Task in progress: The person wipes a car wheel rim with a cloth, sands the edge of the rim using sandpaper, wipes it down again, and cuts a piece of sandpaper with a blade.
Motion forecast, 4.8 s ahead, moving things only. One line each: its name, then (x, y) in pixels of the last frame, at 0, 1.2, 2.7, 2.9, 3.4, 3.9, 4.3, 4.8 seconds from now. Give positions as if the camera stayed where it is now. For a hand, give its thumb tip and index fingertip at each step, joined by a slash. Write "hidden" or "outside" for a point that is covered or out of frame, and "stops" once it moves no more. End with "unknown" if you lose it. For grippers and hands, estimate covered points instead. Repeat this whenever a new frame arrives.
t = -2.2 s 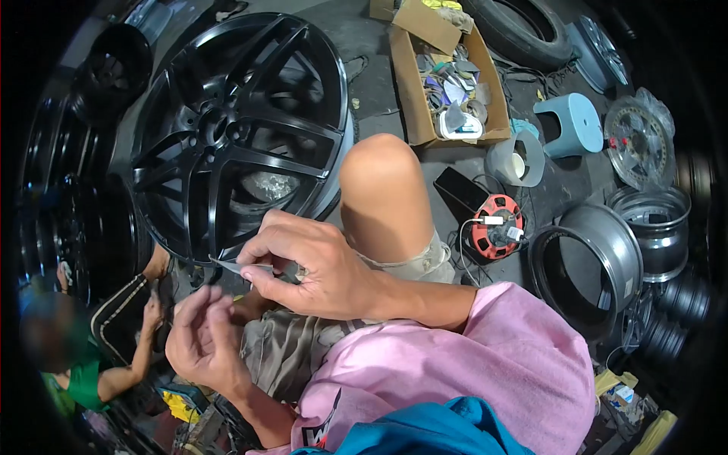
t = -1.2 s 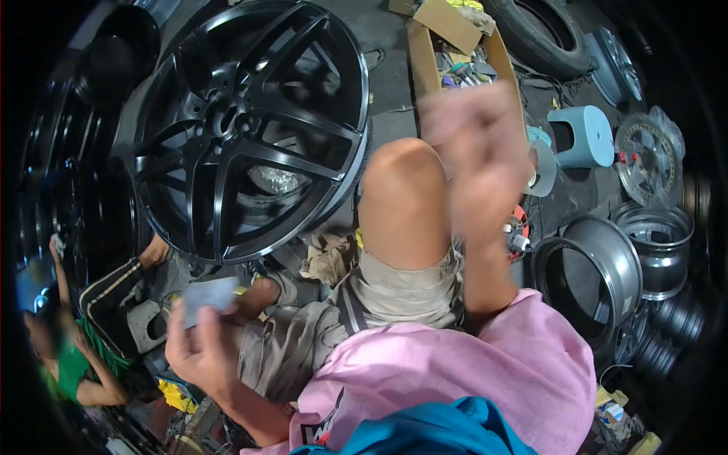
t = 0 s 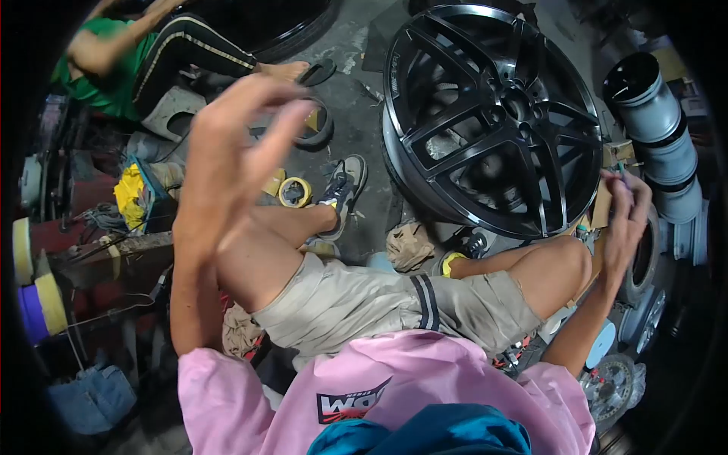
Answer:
purple sandpaper piece: (298, 100) (431, 183) (465, 176) (463, 173) (438, 149) (433, 145) stops
left hand: (307, 104)/(300, 93) (398, 178)/(390, 175) (415, 135)/(402, 161) (411, 138)/(403, 160) (364, 232)/(359, 218) (348, 235)/(356, 212) stops
right hand: (621, 183)/(619, 177) (423, 189)/(420, 186) (443, 172)/(444, 166) (442, 167)/(442, 164) (421, 143)/(426, 147) (415, 140)/(422, 144) stops

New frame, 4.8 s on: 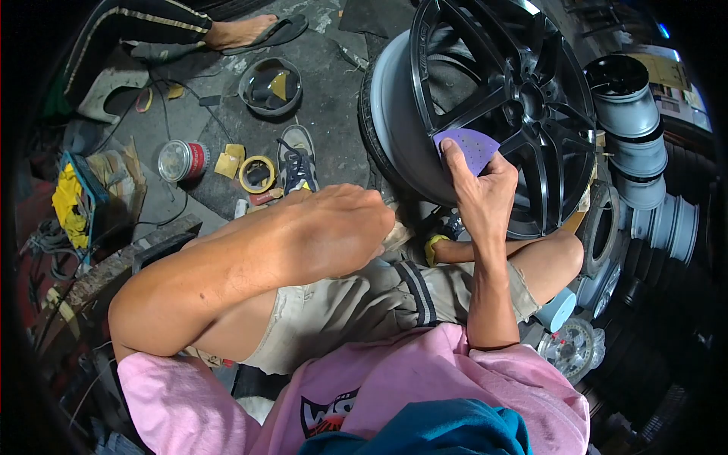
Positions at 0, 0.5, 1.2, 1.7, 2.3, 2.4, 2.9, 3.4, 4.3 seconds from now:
purple sandpaper piece: (469, 149) (469, 149) (483, 151) (491, 155) (483, 155) (482, 152) (474, 146) stops
left hand: (364, 255)/(374, 227) (363, 255)/(373, 226) (379, 246)/(383, 217) (409, 198)/(426, 153) (414, 177)/(437, 133) (410, 178)/(436, 134) (388, 205)/(415, 171) (384, 219)/(403, 198) (384, 225)/(408, 194)
right hand: (448, 142)/(450, 145) (451, 143)/(451, 142) (466, 142)/(462, 141) (476, 146)/(472, 145) (470, 150)/(467, 147) (468, 147)/(466, 143) (458, 144)/(458, 142) stops

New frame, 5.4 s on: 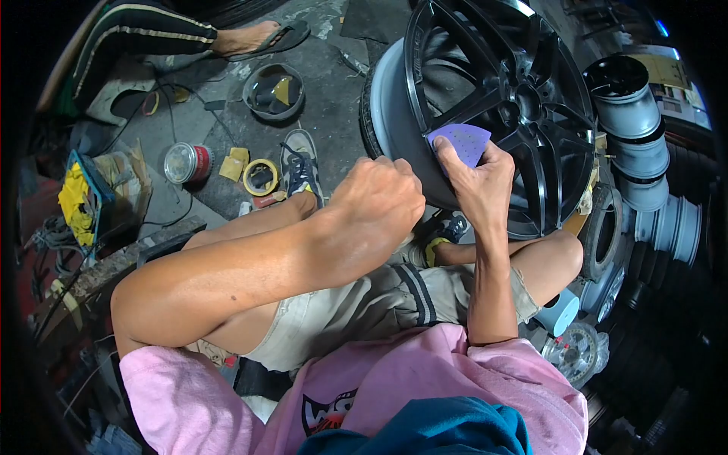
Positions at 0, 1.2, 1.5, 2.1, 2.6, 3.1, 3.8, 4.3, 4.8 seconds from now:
purple sandpaper piece: (462, 143) (463, 142) (465, 142) (466, 134) (458, 129) (454, 127) (451, 130) (450, 125) (464, 135)
left hand: (381, 218)/(399, 197) (382, 223)/(410, 191) (385, 224)/(416, 194) (387, 230)/(414, 204) (373, 231)/(388, 206) (367, 231)/(378, 212) (372, 236)/(376, 223) (374, 238)/(375, 227) (366, 213)/(388, 186)
right hand: (445, 139)/(446, 141) (445, 140)/(448, 140) (444, 141)/(446, 140) (444, 127)/(446, 128) (435, 122)/(439, 124) (435, 119)/(439, 122) (431, 122)/(440, 121) (431, 121)/(439, 120) (440, 129)/(446, 130)

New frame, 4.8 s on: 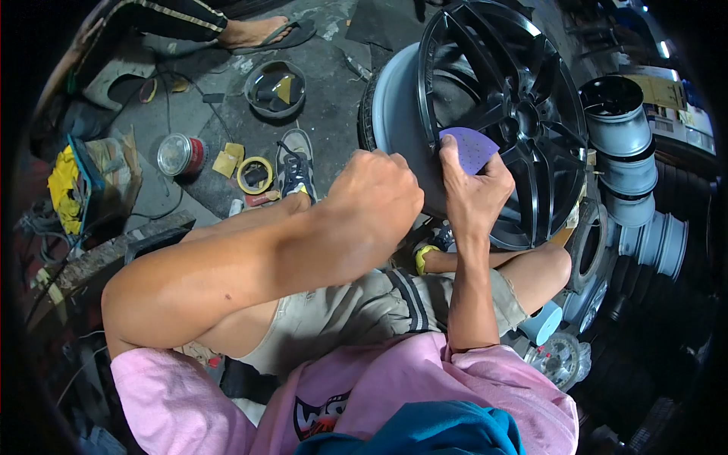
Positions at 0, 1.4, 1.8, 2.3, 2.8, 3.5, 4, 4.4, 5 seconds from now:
purple sandpaper piece: (471, 148) (457, 144) (458, 147) (458, 142) (458, 142) (459, 141) (431, 172) (351, 167) (337, 177)
beige cloth rag: hidden hidden hidden hidden hidden hidden (381, 246) (381, 246) (409, 251)
left hand: (374, 217)/(396, 193) (394, 220)/(395, 212) (386, 220)/(389, 213) (380, 227)/(402, 199) (383, 220)/(387, 214) (392, 228)/(398, 214) (379, 168)/(388, 134) (332, 188)/(329, 172) (336, 178)/(334, 152)

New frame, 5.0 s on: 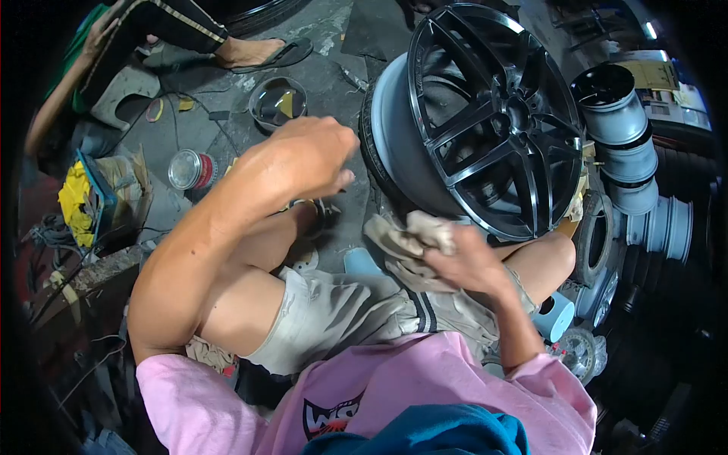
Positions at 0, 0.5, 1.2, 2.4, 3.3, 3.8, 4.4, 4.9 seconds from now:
beige cloth rag: (412, 245) (434, 161) (426, 139) (393, 113) (414, 182) (418, 249) (387, 232) (387, 232)
left hand: (338, 178)/(336, 156) (419, 262)/(402, 240) (403, 253)/(399, 233) (389, 247)/(384, 227) (371, 217)/(361, 188) (369, 176)/(354, 162) (405, 185)/(425, 135) (420, 219)/(420, 182)
right hand: (423, 256)/(421, 232) (429, 180)/(434, 156) (417, 163)/(413, 136) (397, 111)/(416, 90) (451, 193)/(451, 178) (412, 271)/(426, 259) (384, 274)/(389, 264) (382, 278)/(386, 267)

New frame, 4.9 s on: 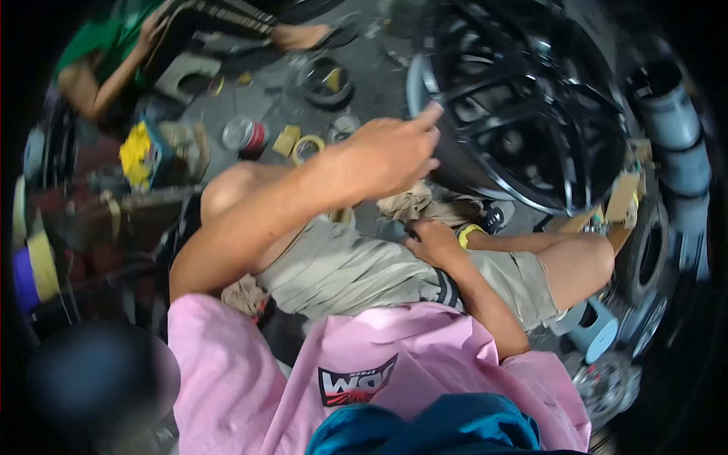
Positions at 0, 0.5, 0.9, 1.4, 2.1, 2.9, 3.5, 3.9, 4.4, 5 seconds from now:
thin flat blade: hidden hidden hidden hidden hidden hidden hidden outside (550, 39) (494, 11)
left hand: (425, 163)/(427, 129) (209, 151)/(210, 146) (297, 183)/(300, 183) (309, 175)/(312, 170) (298, 158)/(291, 161) (280, 153)/(273, 152) (253, 86)/(253, 84) outside (547, 26)/(555, 22) outside
right hand: (406, 243)/(413, 233) (414, 236)/(417, 226) (415, 227)/(419, 219) (418, 230)/(423, 224) (414, 230)/(421, 227) (406, 231)/(414, 231) (432, 265)/(440, 255) (531, 363)/(526, 346) (554, 344)/(546, 333) (480, 305)/(478, 293)

